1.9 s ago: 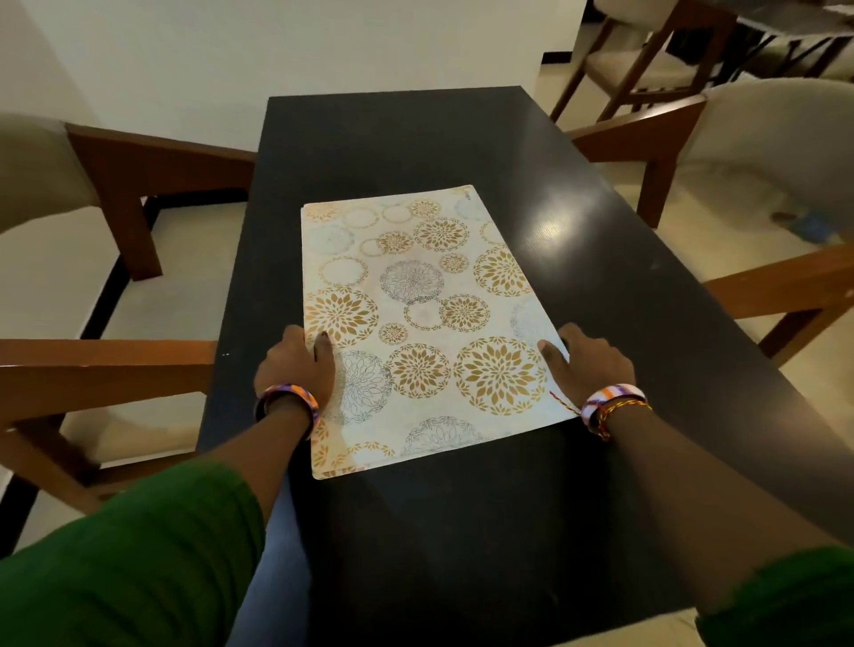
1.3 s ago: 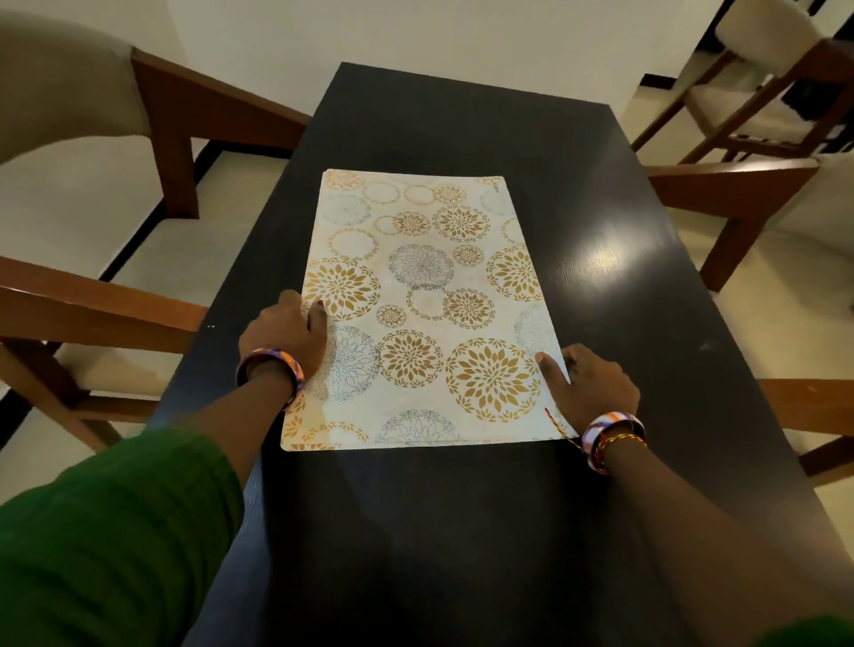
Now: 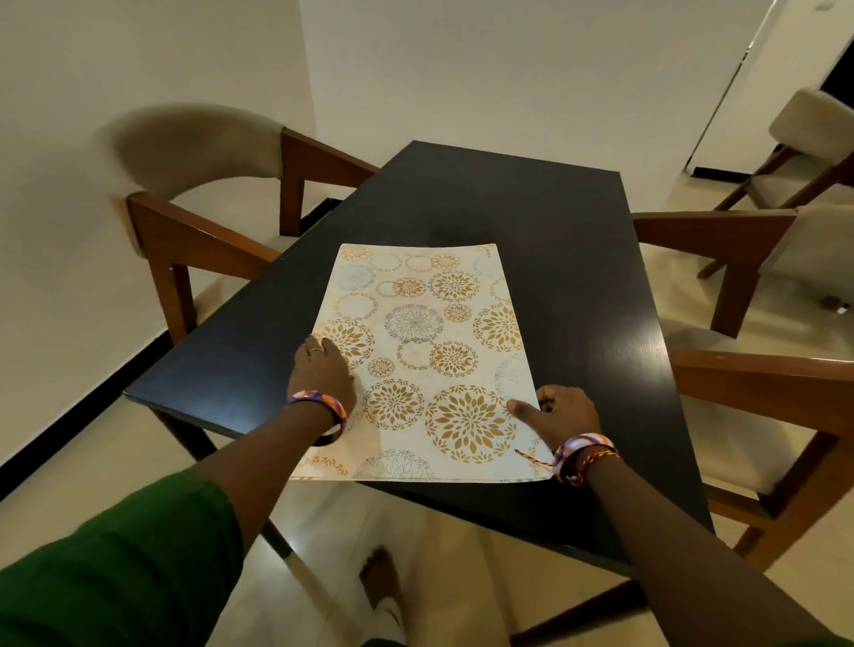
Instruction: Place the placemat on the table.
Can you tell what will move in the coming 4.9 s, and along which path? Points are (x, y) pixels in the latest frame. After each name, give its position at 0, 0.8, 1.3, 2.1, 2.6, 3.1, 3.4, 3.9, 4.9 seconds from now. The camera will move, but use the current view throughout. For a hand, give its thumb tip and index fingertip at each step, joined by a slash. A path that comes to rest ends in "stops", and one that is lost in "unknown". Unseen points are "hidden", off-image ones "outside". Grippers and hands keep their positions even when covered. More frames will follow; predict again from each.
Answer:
white placemat with gold floral circles: (414, 341) (354, 335) (369, 319) (488, 290) (527, 269) (553, 254) (558, 250) stops
left hand: (346, 369)/(319, 334) (362, 388)/(341, 389) (414, 364)/(386, 386) (485, 335)/(468, 307) (531, 307)/(523, 278) (559, 287)/(551, 262) (564, 282)/(556, 258) stops
right hand: (505, 404)/(522, 414) (441, 372)/(456, 379) (482, 337)/(487, 329) (557, 309)/(580, 295) (552, 317)/(571, 299) (576, 298)/(594, 281) (581, 295)/(598, 278) stops

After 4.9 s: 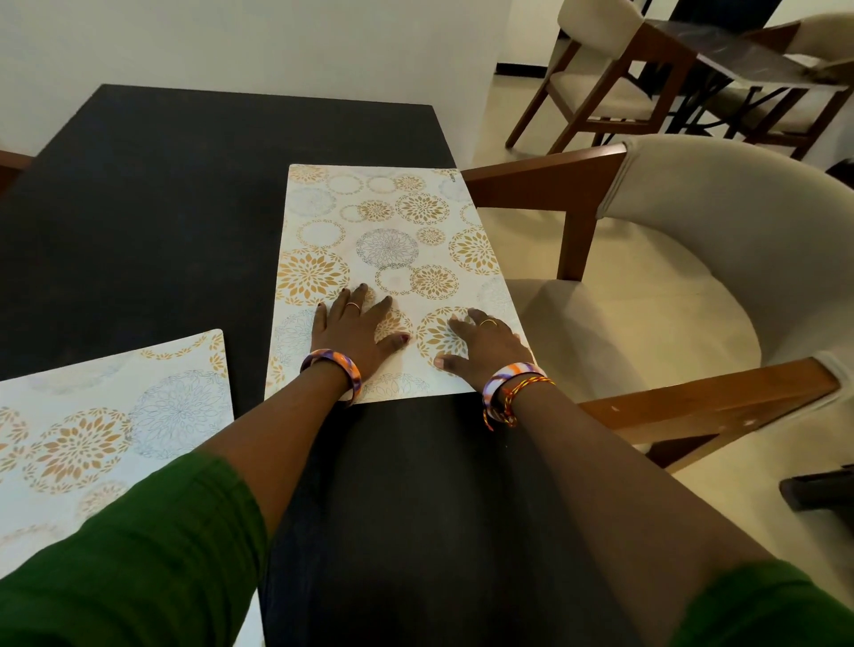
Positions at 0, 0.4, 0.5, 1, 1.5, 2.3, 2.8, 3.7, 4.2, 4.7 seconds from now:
white placemat with gold floral circles and logo: (56, 527) (56, 527) (56, 527) (56, 527) (56, 527) (104, 536) (94, 454) (135, 282) (125, 284) (120, 283)
left hand: (405, 329)/(386, 291) (395, 326)/(377, 323) (392, 326)/(376, 324) (388, 400)/(377, 363) (387, 599)/(381, 545) outside outside (22, 368)/outside (24, 373)/outside (35, 382)/outside
right hand: (435, 356)/(450, 314) (441, 355)/(455, 339) (443, 356)/(456, 346) (457, 404)/(464, 381) (404, 613)/(398, 557) outside outside/(16, 642) (43, 401)/(94, 331) (42, 399)/(94, 333) (67, 401)/(109, 333)

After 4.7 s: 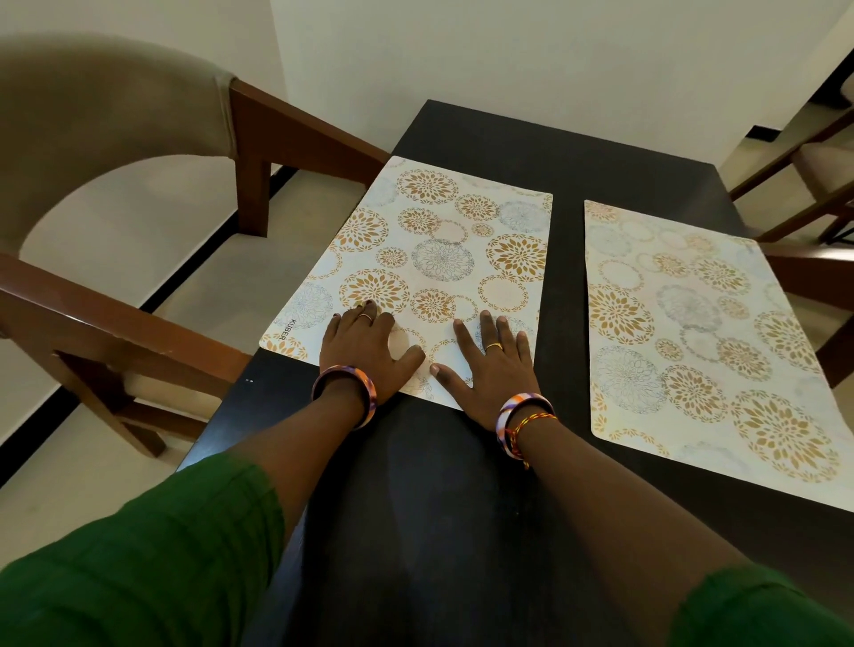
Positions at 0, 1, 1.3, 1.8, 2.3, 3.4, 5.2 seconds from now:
left hand: (419, 341)/(389, 309) (417, 339)/(385, 302) (417, 339)/(386, 305) (415, 340)/(385, 304) (460, 453)/(463, 413) outside unknown
right hand: (434, 363)/(458, 315) (434, 361)/(459, 312) (434, 363)/(457, 311) (450, 354)/(467, 332) (500, 496)/(495, 460) outside outside

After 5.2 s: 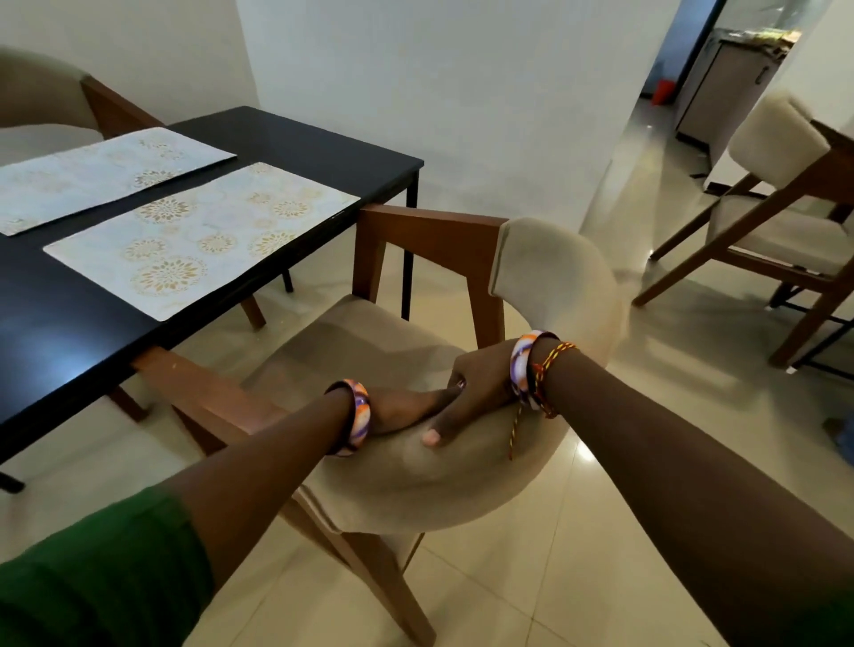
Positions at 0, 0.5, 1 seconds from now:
right hand: (420, 436)/(450, 430) (425, 420)/(442, 428) (551, 335)/(537, 326)

